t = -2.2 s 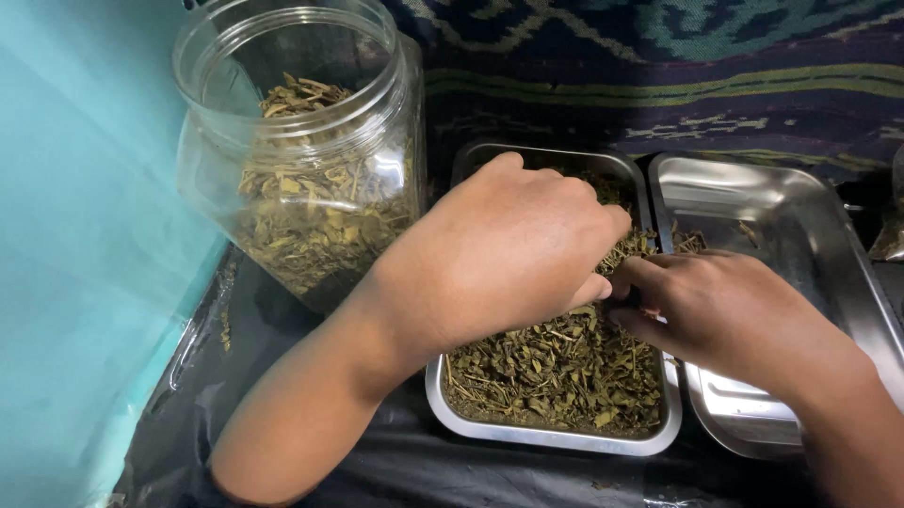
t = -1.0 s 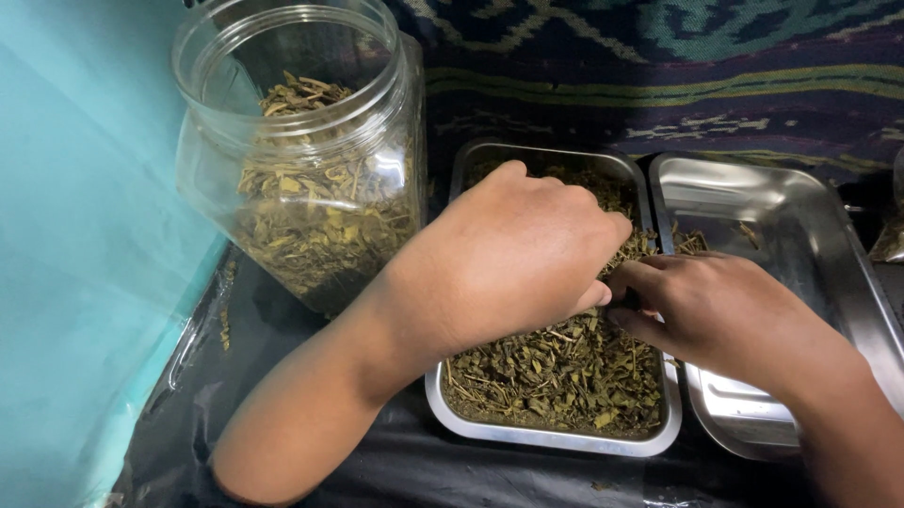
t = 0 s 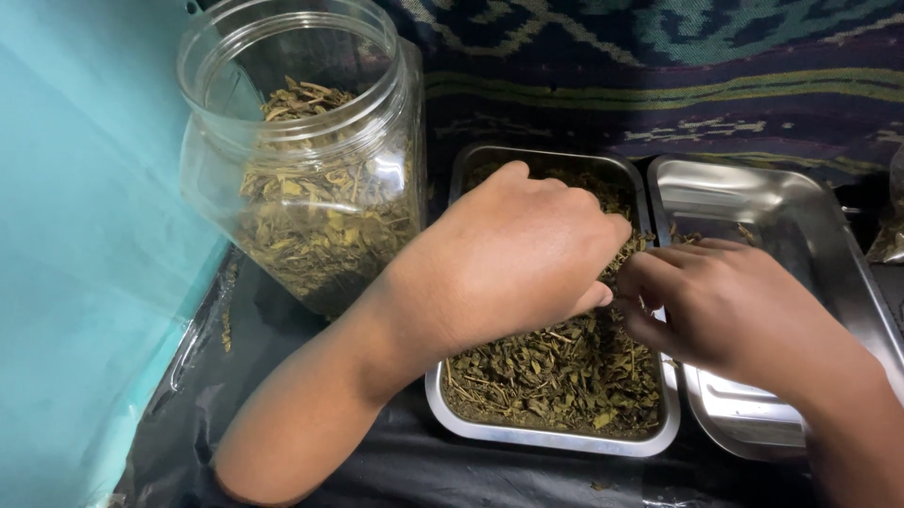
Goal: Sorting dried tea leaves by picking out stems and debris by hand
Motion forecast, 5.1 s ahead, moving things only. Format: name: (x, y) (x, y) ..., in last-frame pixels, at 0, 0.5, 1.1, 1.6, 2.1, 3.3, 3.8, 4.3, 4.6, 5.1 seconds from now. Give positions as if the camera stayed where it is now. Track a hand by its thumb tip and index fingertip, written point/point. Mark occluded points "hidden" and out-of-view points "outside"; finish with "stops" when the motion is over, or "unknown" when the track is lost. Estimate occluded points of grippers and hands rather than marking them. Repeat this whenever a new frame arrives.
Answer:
left hand: (606, 295)/(587, 253) (603, 259)/(581, 292) (588, 258)/(577, 296) (600, 275)/(579, 288) (604, 278)/(580, 291) (591, 250)/(566, 283) (583, 267)/(550, 272) (598, 290)/(567, 268) (596, 283)/(563, 269) (591, 282)/(569, 265)
right hand: (627, 317)/(641, 301) (623, 295)/(662, 306) (632, 286)/(674, 305) (630, 288)/(670, 306) (626, 291)/(674, 292) (713, 266)/(719, 297) (755, 241)/(765, 249) (645, 308)/(622, 272) (642, 310)/(625, 296) (609, 351)/(604, 302)

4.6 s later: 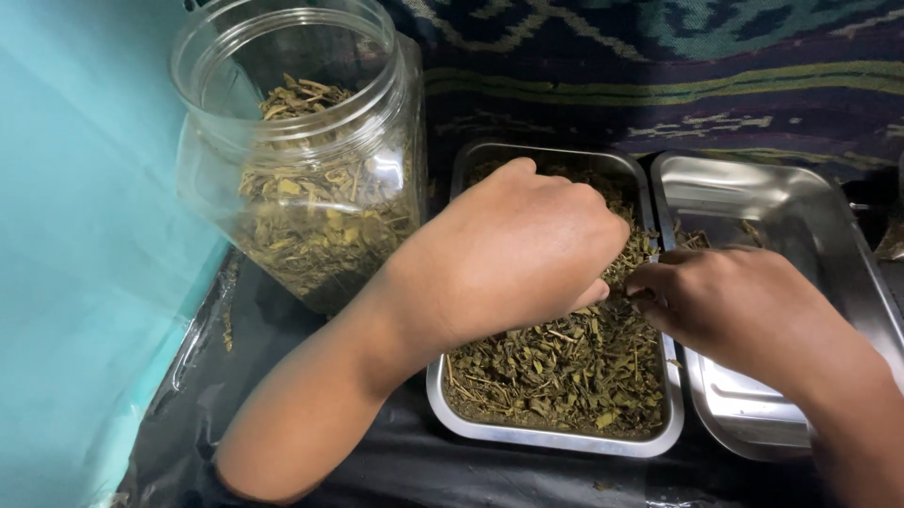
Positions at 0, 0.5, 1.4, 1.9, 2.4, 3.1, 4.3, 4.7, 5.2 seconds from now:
dried tea leaf sprig: hidden hidden hidden hidden hidden (625, 266) (669, 257) (658, 217) hidden
left hand: (600, 280)/(567, 266) (595, 279)/(573, 263) (554, 237)/(561, 270) (537, 235)/(545, 270) (547, 238)/(549, 268) (566, 238)/(564, 276) (665, 257)/(623, 257) (647, 219)/(622, 207) outside/(357, 26)
right hand: (646, 307)/(629, 293) (613, 349)/(608, 300) (621, 332)/(594, 274) (625, 318)/(615, 274) (598, 342)/(592, 291) (635, 276)/(643, 260) (674, 260)/(685, 257) (643, 264)/(664, 257) (620, 283)/(642, 289)

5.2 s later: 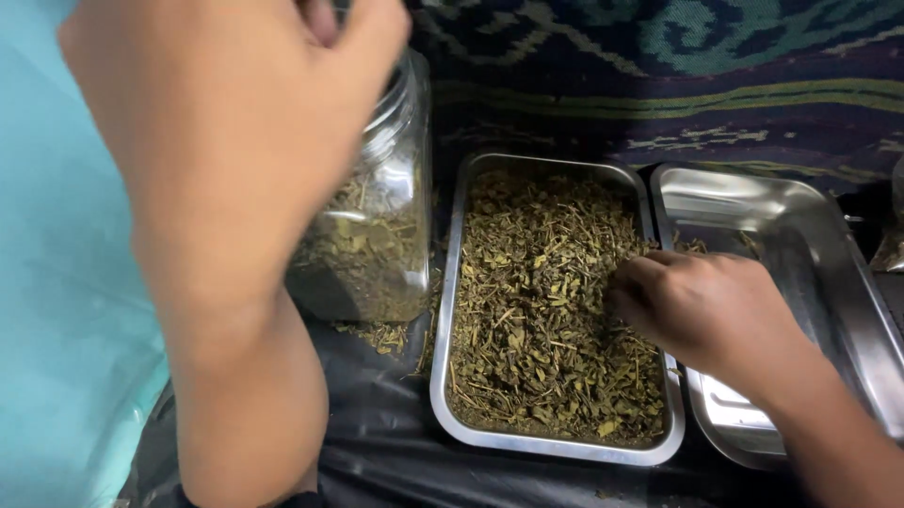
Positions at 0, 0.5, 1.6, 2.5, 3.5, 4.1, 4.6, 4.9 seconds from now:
short dried tea stem: hidden hidden hidden hidden hidden (678, 272) (761, 255) hidden
left hand: (399, 7)/(370, 45) (403, 7)/(337, 37) (598, 273)/(559, 258) (565, 264)/(549, 271) (558, 266)/(566, 284) (545, 265)/(555, 290) stops
right hand: (619, 293)/(641, 299) (621, 297)/(640, 305) (655, 264)/(654, 250) (648, 334)/(635, 311) (632, 323)/(646, 326) (693, 292)/(691, 279) (775, 255)/(744, 243) (720, 296)/(702, 253)

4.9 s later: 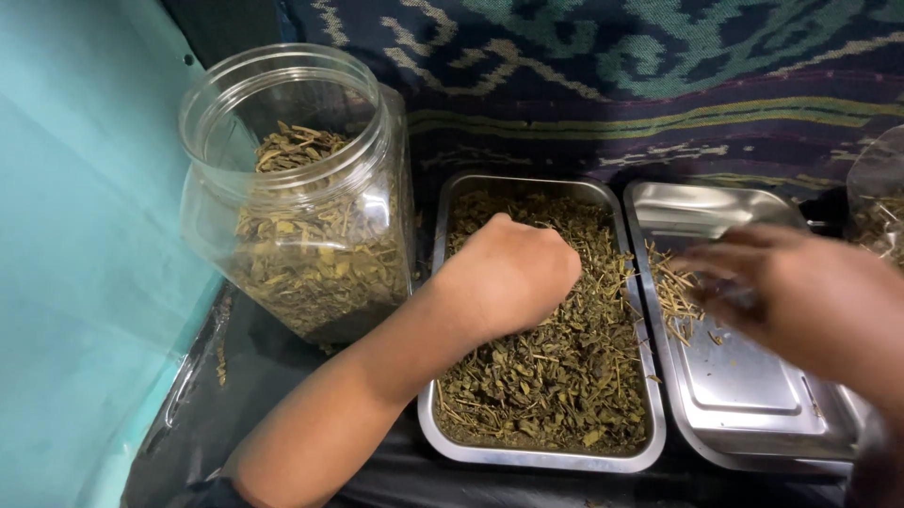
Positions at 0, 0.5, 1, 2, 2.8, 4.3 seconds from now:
left hand: (527, 273)/(537, 297) (534, 276)/(543, 292) (534, 275)/(538, 295) (535, 271)/(546, 289) (591, 266)/(580, 272) (506, 270)/(503, 298)
right hand: (691, 298)/(673, 258) (604, 345)/(589, 318) (598, 348)/(589, 336) (612, 309)/(617, 298) (620, 287)/(646, 295) (588, 330)/(588, 310)

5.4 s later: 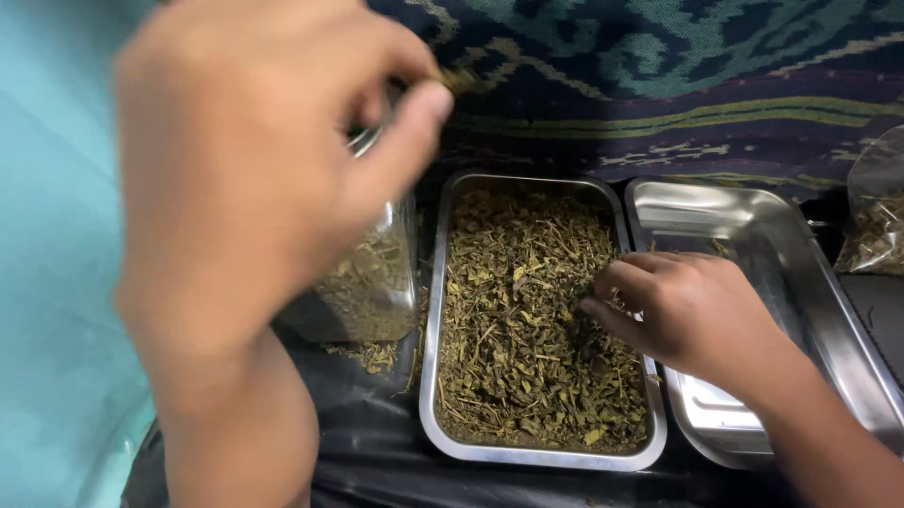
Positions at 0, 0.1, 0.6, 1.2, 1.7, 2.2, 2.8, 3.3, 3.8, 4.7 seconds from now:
small dried tea leaf: (455, 80) (382, 34) hidden hidden hidden hidden hidden hidden hidden hidden
left hand: (434, 83)/(418, 100) (373, 65)/(362, 82) (545, 139)/(515, 98) (533, 251)/(540, 265) (565, 278)/(560, 278) (557, 274)/(549, 289) (519, 257)/(525, 278) (517, 260)/(528, 278) (530, 263)/(538, 277) (538, 314)/(541, 321)
right hand: (588, 308)/(605, 301) (584, 306)/(591, 282) (581, 306)/(578, 282) (580, 317)/(580, 293) (582, 299)/(605, 296) (644, 291)/(670, 308) (638, 334)/(632, 323) (595, 344)/(587, 320) (591, 342)/(600, 329) (604, 337)/(587, 308)

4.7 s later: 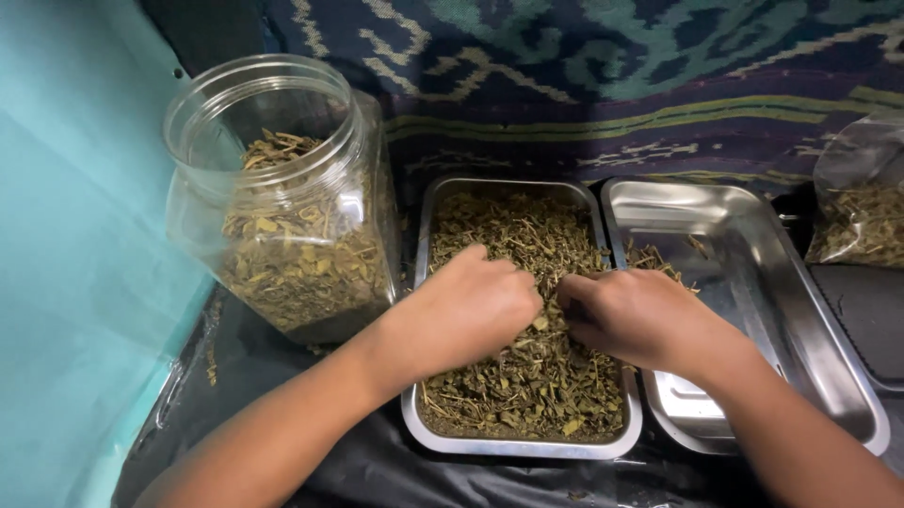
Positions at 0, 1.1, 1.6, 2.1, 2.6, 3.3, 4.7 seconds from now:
left hand: (516, 307)/(519, 315) (533, 257)/(527, 288) (492, 259)/(484, 282) (528, 244)/(527, 270) (530, 256)/(524, 277) (522, 256)/(515, 290) (495, 267)/(500, 285)
right hand: (583, 329)/(566, 302) (573, 335)/(576, 303) (568, 327)/(571, 307) (563, 320)/(572, 307) (562, 314)/(570, 300) (561, 297)/(555, 274) (597, 278)/(612, 299)

